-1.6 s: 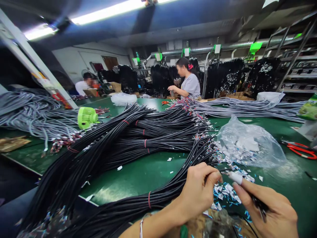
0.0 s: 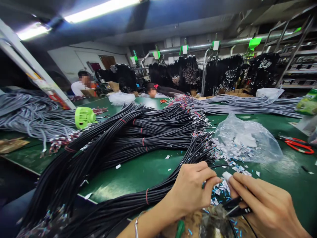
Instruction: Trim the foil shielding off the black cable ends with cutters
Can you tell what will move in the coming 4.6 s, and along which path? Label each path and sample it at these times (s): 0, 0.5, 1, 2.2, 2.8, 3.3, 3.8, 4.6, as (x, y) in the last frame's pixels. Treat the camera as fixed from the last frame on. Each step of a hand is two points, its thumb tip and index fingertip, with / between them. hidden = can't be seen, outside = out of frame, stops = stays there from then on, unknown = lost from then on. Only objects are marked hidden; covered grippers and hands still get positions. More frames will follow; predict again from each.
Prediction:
black snip cutters: (237, 207) (233, 214) (249, 185) (255, 169) (248, 187) (239, 176) (248, 186) (243, 191)
black cable with foil end: hidden hidden hidden (221, 165) (218, 172) (216, 177) (219, 179) (214, 175)
left hand: (218, 179)/(218, 185) (216, 188)/(214, 193) (217, 183)/(223, 183) (228, 177)/(228, 163) (226, 178)/(221, 178) (221, 181)/(217, 183) (218, 180)/(219, 185) (209, 175)/(216, 180)
right hand: (242, 193)/(228, 185) (234, 195)/(231, 207) (224, 185)/(225, 199) (242, 162)/(238, 157) (228, 179)/(225, 177) (222, 169)/(230, 185) (225, 179)/(224, 173) (223, 184)/(216, 174)

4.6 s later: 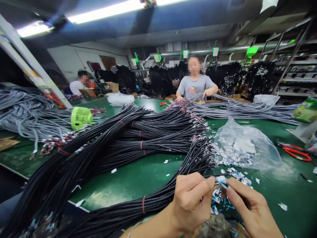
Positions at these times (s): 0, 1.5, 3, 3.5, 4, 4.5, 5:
black snip cutters: (245, 200) (256, 198) (259, 190) (261, 186) (267, 201) (257, 192) (259, 189)
black cable with foil end: (215, 183) (220, 181) (223, 182) (226, 188) (223, 184) (225, 185) (222, 187)
left hand: (210, 183)/(217, 188) (220, 181)/(219, 200) (225, 186)/(220, 193) (223, 186)/(224, 194) (221, 180)/(222, 198) (225, 186)/(226, 196) (225, 190)/(223, 197)
right hand: (224, 193)/(216, 182) (233, 186)/(230, 181) (233, 182)/(232, 189) (233, 182)/(238, 195) (236, 188)/(236, 179) (233, 181)/(233, 173) (233, 182)/(233, 173)

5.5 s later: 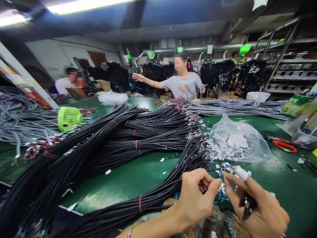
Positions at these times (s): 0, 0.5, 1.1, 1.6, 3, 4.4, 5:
black snip cutters: (249, 204) (251, 182) (250, 194) (253, 181) (241, 192) (249, 197) (240, 188)
black cable with foil end: (218, 178) (216, 177) (216, 176) (216, 182) (209, 176) (215, 177) (215, 182)
left hand: (219, 179)/(214, 192) (216, 179)/(212, 189) (214, 178)/(213, 189) (221, 186)/(217, 188) (208, 175)/(209, 182) (213, 180)/(214, 190) (215, 184)/(216, 190)
right hand: (230, 180)/(232, 171) (226, 174)/(228, 162) (229, 182)/(233, 170) (226, 177)/(226, 170) (221, 182)/(214, 173) (226, 182)/(226, 185) (223, 181)/(225, 185)

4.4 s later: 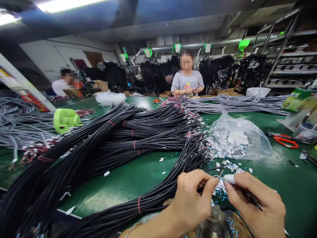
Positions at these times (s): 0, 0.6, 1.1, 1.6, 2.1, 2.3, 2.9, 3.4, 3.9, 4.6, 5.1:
black snip cutters: (252, 198) (241, 188) (244, 185) (241, 180) (240, 176) (235, 175) (249, 179) (249, 187) (254, 185) (251, 187) (260, 179)
black cable with foil end: (215, 177) (216, 182) (216, 178) (215, 178) (216, 177) (215, 177) (216, 174) (217, 175) (218, 176) (218, 178) (194, 164)
left hand: (214, 180)/(215, 191) (216, 184)/(216, 191) (215, 182)/(216, 188) (212, 181)/(217, 182) (214, 178)/(217, 182) (213, 178)/(211, 184) (213, 173)/(215, 187) (215, 178)/(216, 186) (215, 177)/(215, 186) (217, 175)/(216, 189) (198, 155)/(199, 158)
right hand: (227, 182)/(227, 185) (223, 181)/(226, 185) (224, 179)/(226, 185) (222, 177)/(225, 180) (224, 174)/(221, 179) (219, 174)/(222, 180) (235, 170)/(235, 168) (226, 177)/(226, 179) (228, 179)/(225, 180) (223, 180)/(222, 165) (239, 169)/(236, 163)

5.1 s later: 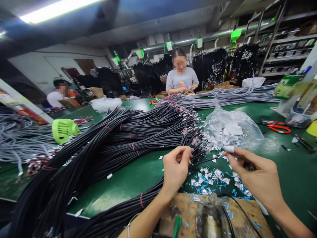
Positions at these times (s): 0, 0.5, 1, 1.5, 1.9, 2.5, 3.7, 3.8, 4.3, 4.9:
black snip cutters: (247, 164) (232, 155) (251, 157) (253, 168) (245, 159) (241, 172) (245, 177) (245, 176) (244, 163) (239, 169)
black cable with foil end: (188, 157) (188, 149) hidden hidden hidden hidden hidden hidden hidden hidden
black cable with foil end: hidden hidden (213, 155) (219, 160) (216, 167) (208, 160) (212, 164) (213, 164) (218, 170) (217, 167)
left hand: (191, 149)/(193, 152) (195, 153)/(198, 154) (212, 161)/(216, 156) (221, 163)/(222, 169) (221, 170)/(214, 175) (208, 165)/(210, 168) (211, 164)/(213, 177) (211, 163)/(213, 183) (216, 169)/(217, 173) (214, 166)/(215, 179)
right hand: (229, 157)/(226, 152) (222, 151)/(222, 162) (236, 149)/(228, 146) (230, 160)/(231, 164) (226, 158)/(223, 166) (225, 165)/(219, 153) (226, 169)/(219, 161) (225, 169)/(219, 162) (225, 164)/(225, 167) (223, 168)/(225, 174)

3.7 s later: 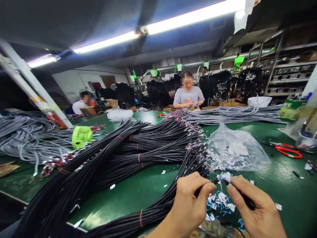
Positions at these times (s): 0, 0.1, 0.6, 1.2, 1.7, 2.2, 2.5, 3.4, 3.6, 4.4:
black snip cutters: (247, 200) (247, 200) (245, 185) (241, 191) (255, 188) (257, 194) (252, 197) (246, 199) (246, 200) (252, 196)
black cable with foil end: (214, 183) (215, 184) (219, 190) (219, 187) (218, 184) (218, 185) (216, 189) (211, 182) (210, 183) (215, 183)
left hand: (212, 182)/(215, 197) (213, 181)/(215, 204) (218, 189)/(218, 194) (216, 185)/(217, 200) (217, 185)/(216, 197) (217, 188)/(215, 195) (220, 192)/(213, 195) (209, 183)/(206, 191) (205, 183)/(207, 192) (211, 182)/(212, 195)
right hand: (228, 189)/(221, 180) (227, 190)/(221, 182) (227, 184)/(227, 188) (225, 188)/(227, 195) (230, 183)/(230, 186) (231, 184)/(234, 193) (226, 188)/(228, 195) (224, 187)/(216, 179) (225, 188)/(216, 181) (229, 184)/(229, 185)

